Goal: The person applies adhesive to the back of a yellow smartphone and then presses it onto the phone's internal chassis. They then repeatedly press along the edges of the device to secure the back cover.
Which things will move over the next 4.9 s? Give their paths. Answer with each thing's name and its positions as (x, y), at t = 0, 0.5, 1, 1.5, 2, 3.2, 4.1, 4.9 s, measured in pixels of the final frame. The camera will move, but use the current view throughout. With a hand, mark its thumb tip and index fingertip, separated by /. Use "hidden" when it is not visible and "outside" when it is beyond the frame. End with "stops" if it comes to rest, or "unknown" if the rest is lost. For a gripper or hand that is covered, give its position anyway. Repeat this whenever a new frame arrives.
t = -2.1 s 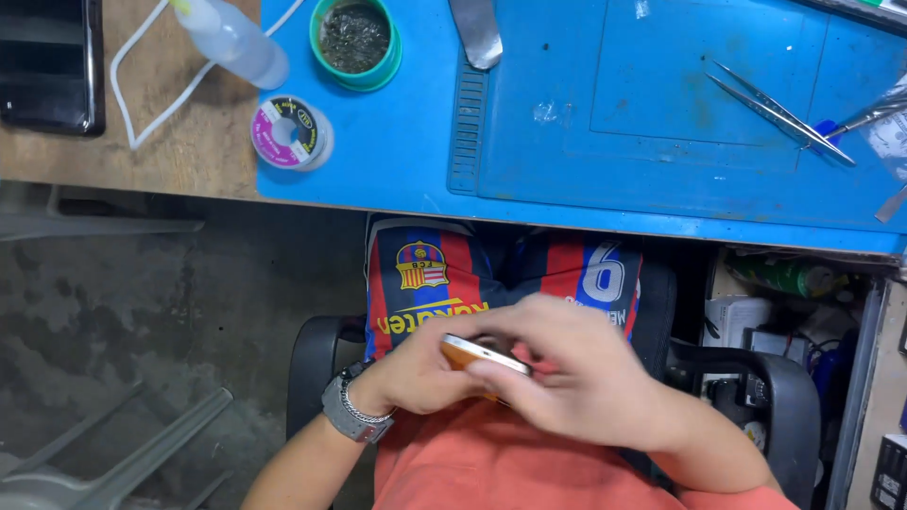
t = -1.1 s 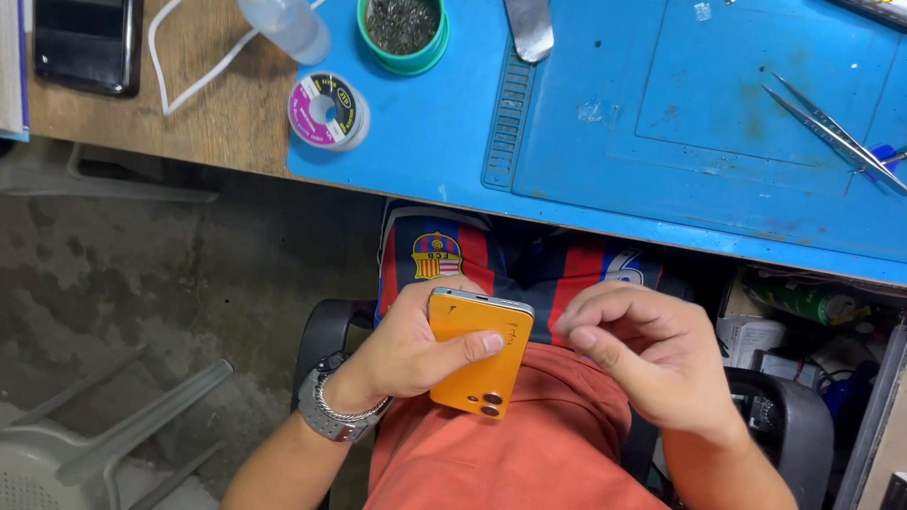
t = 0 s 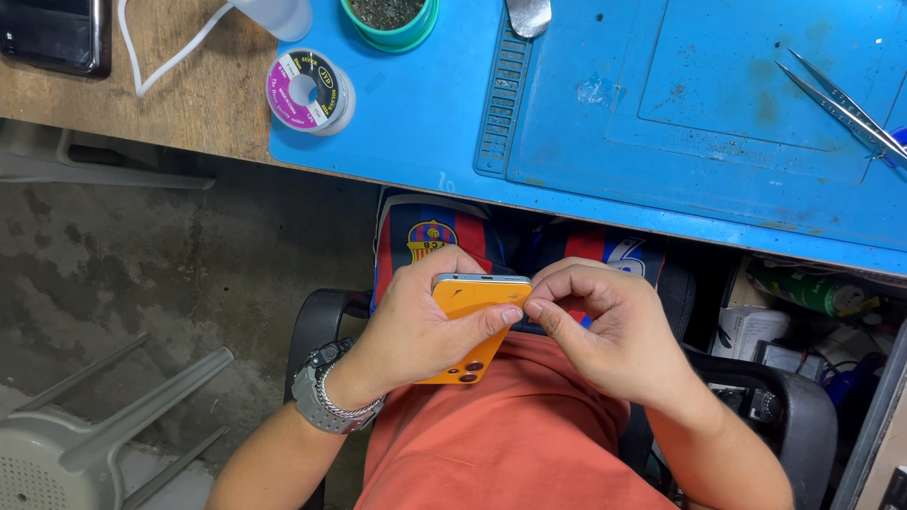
yellow smartphone: (472, 327) (473, 329) (468, 335) (443, 357) (452, 383) (507, 320) (506, 323) (456, 352)
left hand: (515, 313)/(484, 298) (514, 305)/(483, 300) (496, 317)/(484, 299) (476, 354)/(465, 335) (459, 337)/(454, 328) (325, 174)/(327, 164) (328, 165)/(326, 163) (401, 350)/(409, 273)
right hand: (530, 302)/(532, 310) (536, 314)/(534, 302) (517, 311)/(517, 304) (496, 352)/(495, 344) (485, 326)/(495, 352) (523, 356)/(508, 323) (521, 360)/(507, 332) (483, 389)/(475, 365)

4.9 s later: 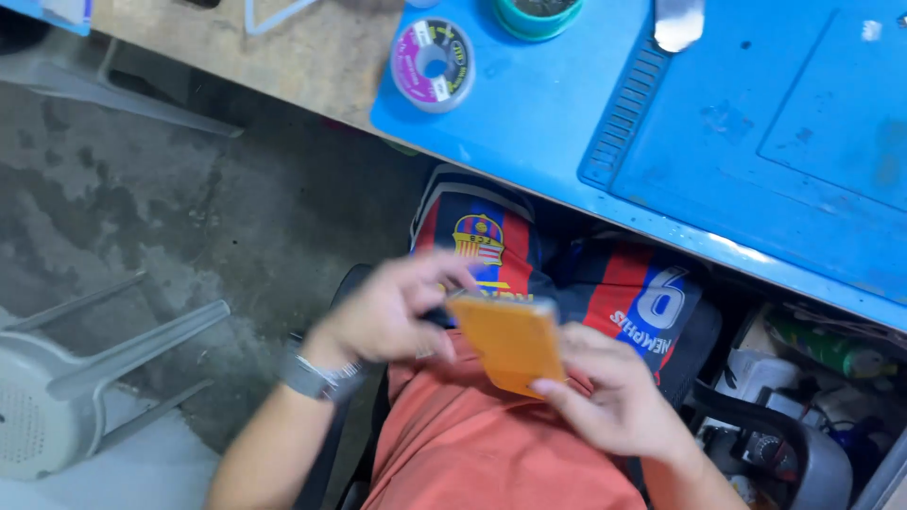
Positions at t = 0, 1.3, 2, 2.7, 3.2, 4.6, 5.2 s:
yellow smartphone: (510, 343) (517, 350) (520, 330) (528, 314) (525, 313) stops
left hand: (453, 332)/(470, 255) (543, 378)/(573, 290) (522, 323)/(531, 288) (546, 329)/(541, 287) (540, 324)/(527, 276) (538, 311)/(533, 265) (545, 315)/(532, 269)
right hand: (535, 384)/(527, 359) (566, 301)/(568, 296) (578, 351)/(569, 358) (560, 336)/(557, 343) (559, 336)/(559, 344) (558, 324)/(557, 334) (563, 328)/(562, 335)

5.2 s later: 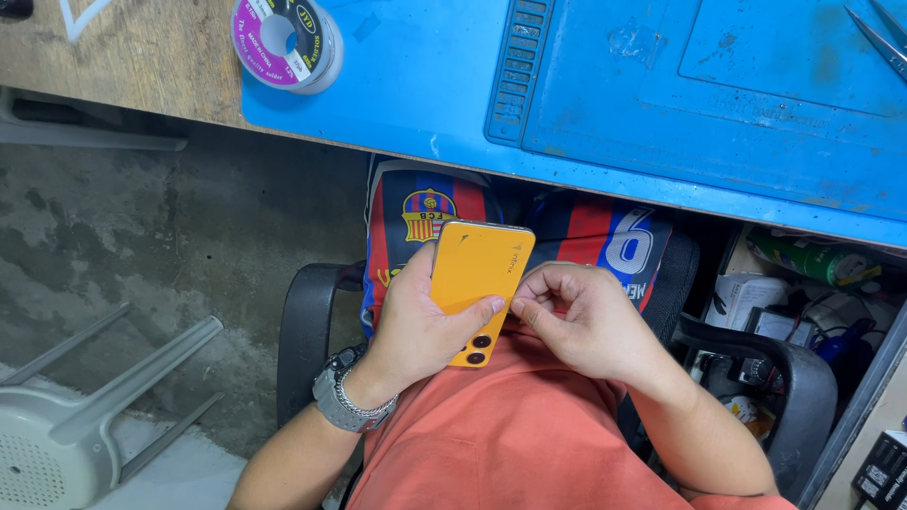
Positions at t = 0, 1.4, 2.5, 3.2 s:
yellow smartphone: (475, 290) (478, 337) (527, 304) (524, 299)
left hand: (496, 297)/(477, 249) (482, 337)/(491, 277) (299, 127)/(299, 98) (308, 133)/(308, 122)
right hand: (519, 305)/(519, 313) (517, 367)/(515, 368) (535, 374)/(516, 344) (534, 369)/(516, 344)

